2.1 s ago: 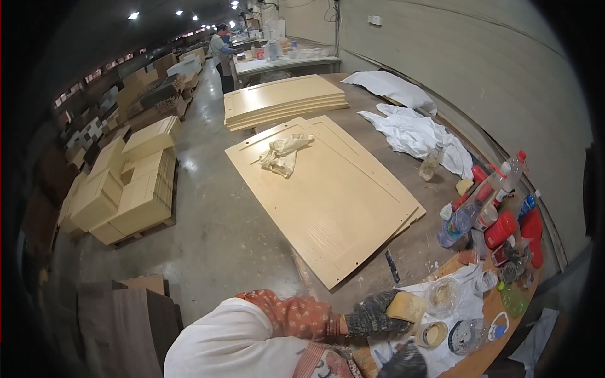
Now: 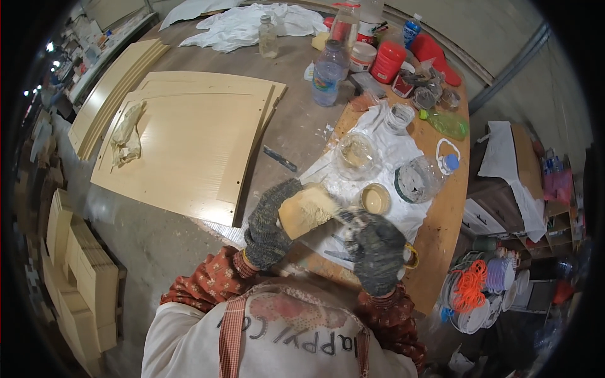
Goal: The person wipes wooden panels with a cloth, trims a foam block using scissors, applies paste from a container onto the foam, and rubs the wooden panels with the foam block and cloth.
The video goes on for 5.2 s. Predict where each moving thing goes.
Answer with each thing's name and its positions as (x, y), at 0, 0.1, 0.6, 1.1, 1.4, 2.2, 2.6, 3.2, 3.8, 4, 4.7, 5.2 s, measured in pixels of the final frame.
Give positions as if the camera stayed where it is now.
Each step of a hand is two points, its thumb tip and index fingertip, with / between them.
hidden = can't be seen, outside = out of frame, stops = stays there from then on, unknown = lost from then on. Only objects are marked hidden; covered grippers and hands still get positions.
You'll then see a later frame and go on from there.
yellow foam block: (306, 211) (306, 213) (298, 196) (301, 200) (311, 201) (334, 200) (334, 201) (318, 198) (321, 205) (318, 200) (311, 217) (299, 199)
small paste spatula: (342, 216) (340, 217) (321, 219) (348, 212) (375, 203) (375, 203) (388, 202) (344, 202) (371, 193) (333, 206) (332, 198) (331, 210)
left hand: (311, 224)/(298, 185) (308, 224)/(293, 188) (304, 212)/(300, 187) (308, 223)/(299, 187) (321, 222)/(306, 188) (340, 217)/(333, 188) (347, 222)/(341, 189) (336, 223)/(323, 181) (334, 225)/(322, 187) (331, 221)/(318, 182) (324, 235)/(309, 192) (318, 223)/(297, 178)
right hand: (361, 225)/(357, 215) (353, 225)/(348, 221) (334, 266)/(334, 246) (381, 233)/(376, 225) (386, 217)/(389, 212) (396, 228)/(394, 217) (409, 234)/(400, 226) (366, 225)/(369, 213) (379, 223)/(381, 216) (342, 238)/(346, 230) (359, 217)/(354, 207) (341, 223)/(352, 224)

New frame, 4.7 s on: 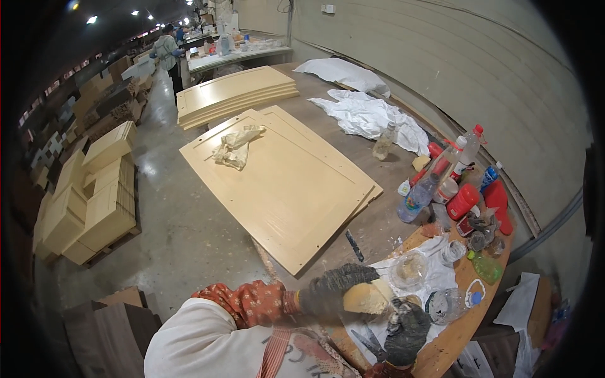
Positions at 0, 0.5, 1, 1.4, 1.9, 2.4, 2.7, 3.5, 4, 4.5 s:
yellow foam block: (365, 298) (364, 281) (363, 288) (363, 289) (356, 268) (354, 275) (360, 272) (355, 270) (320, 239) (303, 238)
small paste spatula: (385, 291) (377, 300) (380, 291) (385, 292) (359, 284) (382, 282) (382, 285) (401, 273) (441, 275) hidden
left hand: (368, 314)/(372, 279) (370, 304)/(370, 266) (361, 300)/(367, 263) (361, 297)/(371, 266) (352, 280)/(353, 252) (352, 288)/(357, 256) (359, 290)/(365, 262) (350, 278)/(357, 254) (326, 256)/(317, 228) (312, 257)/(301, 223)
right hand: (397, 312)/(397, 304) (380, 312)/(386, 317) (399, 303)/(398, 294) (394, 305)/(395, 295) (369, 311)/(374, 305) (402, 298)/(398, 292) (382, 299)/(385, 298) (410, 301)/(408, 293) (441, 300)/(445, 298) (468, 250)/(473, 246)

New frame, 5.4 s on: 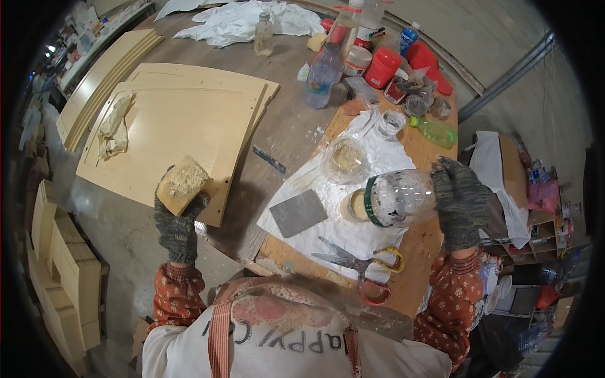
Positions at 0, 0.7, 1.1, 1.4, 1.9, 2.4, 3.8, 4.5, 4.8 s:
yellow foam block: (183, 185) (166, 233) (233, 275) (248, 272) (231, 227) (189, 164) (155, 113) (148, 118) (149, 112)
cut clear plastic jug with blue cap and white handle: (404, 198) (371, 204) (371, 204) (371, 204) (371, 204) hidden hidden hidden hidden
stained cream rag: (115, 128) (115, 128) (115, 128) (115, 128) (115, 128) (115, 128) (96, 152) (85, 163) (93, 144)
left hand: (203, 197)/(174, 174) (187, 241)/(160, 227) (237, 287)/(235, 274) (258, 290)/(251, 273) (213, 267)/(208, 243) (127, 249)/(122, 241) (96, 154)/(89, 144) (83, 162)/(82, 163) (91, 150)/(86, 147)
right hand: (437, 175)/(440, 163) (300, 254)/(299, 232) (256, 295)/(252, 263) (262, 308)/(252, 273) (235, 257)/(232, 240) (190, 164)/(190, 152) (149, 111)/(163, 107) (150, 110)/(152, 111) (151, 106)/(152, 106)

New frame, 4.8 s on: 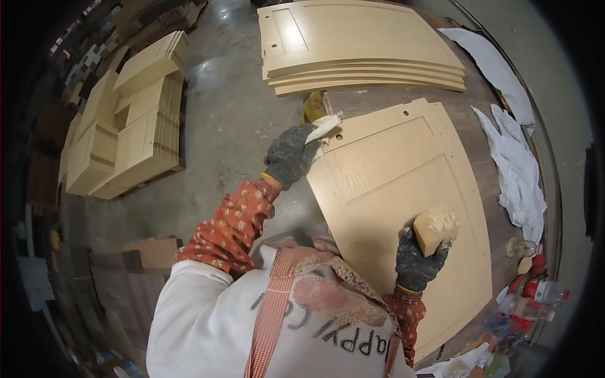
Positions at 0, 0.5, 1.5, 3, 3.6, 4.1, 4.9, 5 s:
yellow foam block: (436, 231) (435, 225) (432, 228) (354, 262) (282, 176) (286, 169) (305, 303) (297, 333)
stained cream rag: (322, 129) (324, 131) (344, 192) (313, 153) (290, 151) (289, 143) (343, 218) (352, 260)
left hand: (318, 143)/(313, 126) (319, 147)/(310, 130) (329, 204)/(337, 189) (305, 153)/(320, 143) (278, 148)/(287, 143) (273, 147)/(283, 139) (322, 212)/(347, 204) (336, 254)/(364, 259)
right hand: (449, 243)/(439, 219) (449, 239)/(438, 216) (448, 241)/(437, 219) (343, 274)/(372, 273) (269, 191)/(301, 168) (268, 182)/(305, 164) (290, 292)/(316, 321) (286, 319)/(303, 353)

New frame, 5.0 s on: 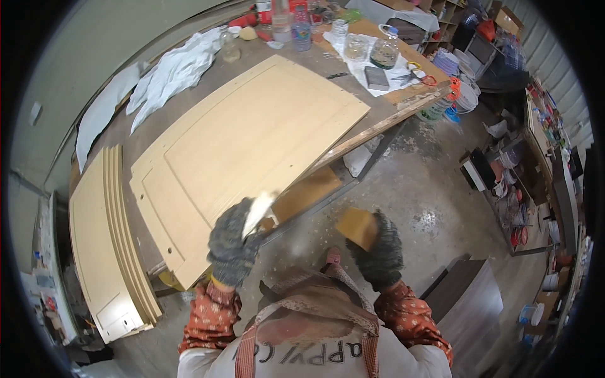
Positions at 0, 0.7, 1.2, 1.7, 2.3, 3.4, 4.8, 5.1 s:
yellow foam block: (356, 228) (418, 194) (383, 127) (379, 118) (357, 98) (342, 108) (354, 3) (356, 14)
stained cream rag: (258, 213) (330, 142) (335, 138) (338, 137) (342, 133) (342, 132) (360, 118) (339, 126)
cream wooden panel: (241, 151) (241, 151) (241, 151) (248, 150) (244, 162) (228, 167) stops
left hand: (258, 228)/(249, 204) (322, 160)/(323, 137) (329, 154)/(324, 130) (332, 148)/(327, 131) (335, 142)/(331, 126) (332, 139)/(328, 125) (358, 126)/(348, 112) (335, 135)/(325, 123)
right hand: (348, 243)/(373, 212) (416, 198)/(438, 173) (387, 129)/(393, 100) (386, 118)/(378, 89) (367, 98)/(350, 75) (345, 96)/(332, 105) (362, 7)/outside (360, 15)/(352, 3)

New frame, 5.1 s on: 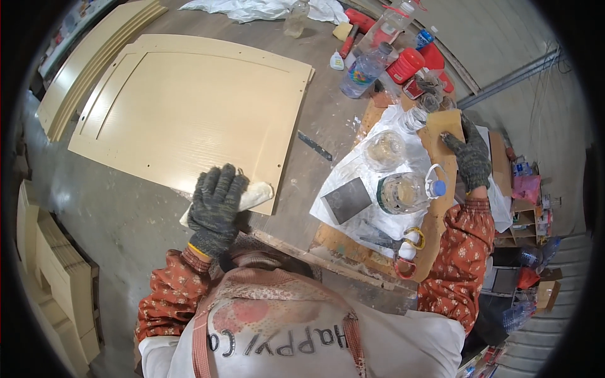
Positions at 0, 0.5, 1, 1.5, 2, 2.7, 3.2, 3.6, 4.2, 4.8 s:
yellow foam block: (445, 129) (435, 108) (428, 108) stops
stained cream rag: (251, 196) (253, 201) (269, 209) (187, 183) (114, 163) (78, 151) (152, 134) (167, 139) (133, 138) (150, 144)
left hand: (238, 198)/(242, 178) (238, 203)/(241, 182) (256, 211)/(260, 190) (174, 185)/(175, 163) (105, 168)/(103, 149) (70, 142)/(73, 134) (129, 141)/(132, 121) (161, 142)/(179, 121) (126, 134)/(128, 121) (152, 148)/(156, 120)
right hand: (446, 135)/(458, 117) (437, 110)/(446, 90) (430, 113)/(427, 87) (447, 103)/(453, 70) (243, 217)/(238, 173) (192, 208)/(201, 167) (167, 154)/(177, 131) (152, 153)/(163, 127) (144, 171)/(138, 127) (150, 145)/(152, 118)

